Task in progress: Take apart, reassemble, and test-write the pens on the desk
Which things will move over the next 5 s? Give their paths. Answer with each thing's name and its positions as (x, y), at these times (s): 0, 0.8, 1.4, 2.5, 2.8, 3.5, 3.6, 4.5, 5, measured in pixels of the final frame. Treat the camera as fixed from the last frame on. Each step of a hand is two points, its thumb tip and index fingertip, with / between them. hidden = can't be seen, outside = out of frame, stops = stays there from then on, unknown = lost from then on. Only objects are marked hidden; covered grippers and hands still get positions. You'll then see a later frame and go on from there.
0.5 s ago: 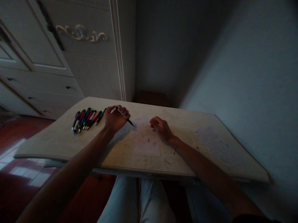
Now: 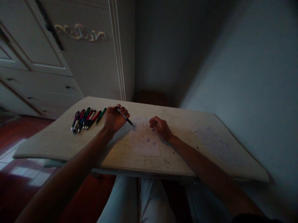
white pen with black grip: (125, 117) (134, 118) (143, 123) (163, 130) (162, 132) (158, 132) (158, 133) stops
small scribbled sheet of paper: (146, 136) (146, 136) (146, 136) (147, 129) stops
left hand: (116, 105)/(117, 107) (130, 106)/(130, 106) (140, 117)/(145, 114) (145, 128)/(142, 118) stops
right hand: (150, 120)/(150, 124) (145, 125)/(144, 127) (143, 132)/(144, 132) (155, 134)/(154, 133) (152, 136)/(151, 133) (149, 136)/(148, 135) (148, 137)/(147, 136) stops

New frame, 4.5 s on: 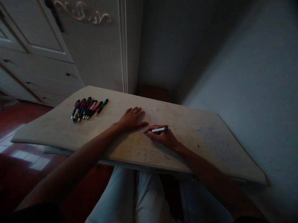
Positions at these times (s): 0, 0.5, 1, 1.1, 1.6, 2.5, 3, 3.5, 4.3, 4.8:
white pen with black grip: (157, 130) (158, 129) (159, 127) (159, 128) (158, 129) (159, 129) (161, 127) stops
right hand: (149, 133)/(146, 132) (149, 133)/(147, 132) (151, 131)/(149, 131) (150, 131)/(149, 131) (149, 132)/(148, 132) (151, 132)/(149, 132) (152, 131)/(152, 132) (152, 132)/(151, 133) (152, 133)/(151, 133) (153, 131)/(153, 132)

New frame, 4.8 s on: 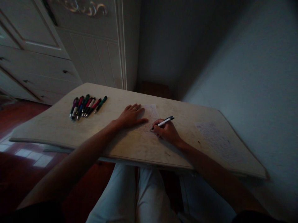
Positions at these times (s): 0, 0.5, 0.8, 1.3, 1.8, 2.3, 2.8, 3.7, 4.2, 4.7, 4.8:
white pen with black grip: (162, 123) (164, 122) (163, 124) (163, 124) (163, 123) (163, 123) (167, 122) (160, 115) (164, 115) (162, 115) (161, 115)
right hand: (153, 128)/(153, 129) (155, 127)/(154, 127) (154, 128)/(154, 129) (153, 128)/(153, 129) (154, 127)/(153, 128) (154, 128)/(154, 129) (156, 125)/(155, 127) (162, 117)/(160, 107) (164, 117)/(162, 113) (161, 119)/(158, 118) (161, 119)/(158, 119)

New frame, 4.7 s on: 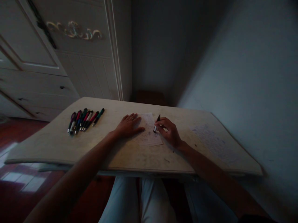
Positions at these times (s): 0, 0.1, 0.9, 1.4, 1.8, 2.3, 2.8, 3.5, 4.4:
white pen with black grip: (157, 123) (157, 123) (176, 110) (202, 106) (212, 122) (211, 123) (213, 126) stops
green pen with black grip: (98, 117) (98, 117) (98, 117) (98, 117) (98, 117) (98, 117) (98, 117) (98, 117) (102, 109)
left hand: (144, 129)/(140, 118) (144, 129)/(140, 118) (141, 125)/(140, 117) (139, 120)/(138, 115) (138, 119)/(138, 116) (124, 115)/(127, 113) (96, 125)/(95, 118) (91, 122)/(92, 123) (109, 103)/(104, 104)
right hand: (157, 127)/(155, 126) (157, 127)/(154, 126) (172, 111)/(172, 110) (196, 108)/(193, 112) (215, 126)/(213, 127) (209, 122)/(206, 124) (169, 128)/(167, 131) (171, 131)/(168, 134) (170, 130)/(169, 133)

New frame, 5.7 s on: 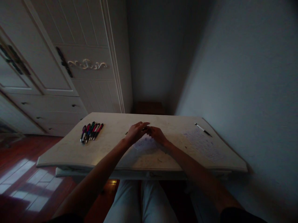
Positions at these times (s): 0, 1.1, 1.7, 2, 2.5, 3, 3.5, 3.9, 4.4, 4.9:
green pen with black grip: (137, 130) (146, 125) (147, 125) (146, 126) (151, 125) (150, 125) (150, 126) (147, 128) (149, 125) (149, 125)
left hand: (147, 130)/(150, 124) (143, 126)/(141, 123) (139, 123)/(140, 122) (139, 122)/(140, 121) (136, 120)/(136, 123) (137, 120)/(136, 123) (135, 118)/(136, 120) (138, 120)/(139, 123) (142, 126)/(141, 121) (140, 124)/(141, 125)
right hand: (148, 127)/(148, 134) (154, 122)/(154, 127) (152, 124)/(152, 129) (149, 128)/(147, 127) (153, 127)/(152, 125) (153, 126)/(152, 125) (153, 126)/(152, 126) (150, 129)/(149, 126) (152, 124)/(152, 125) (152, 124)/(152, 127)

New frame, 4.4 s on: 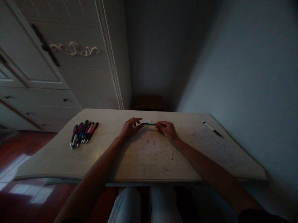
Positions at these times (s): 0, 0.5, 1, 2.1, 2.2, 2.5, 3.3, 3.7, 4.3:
left hand: (143, 125)/(142, 119) (142, 123)/(142, 125) (143, 123)/(140, 130) (145, 125)/(142, 126) (143, 123)/(140, 129) (147, 129)/(143, 119) (146, 128)/(142, 124) (144, 124)/(141, 128) (142, 122)/(141, 128)

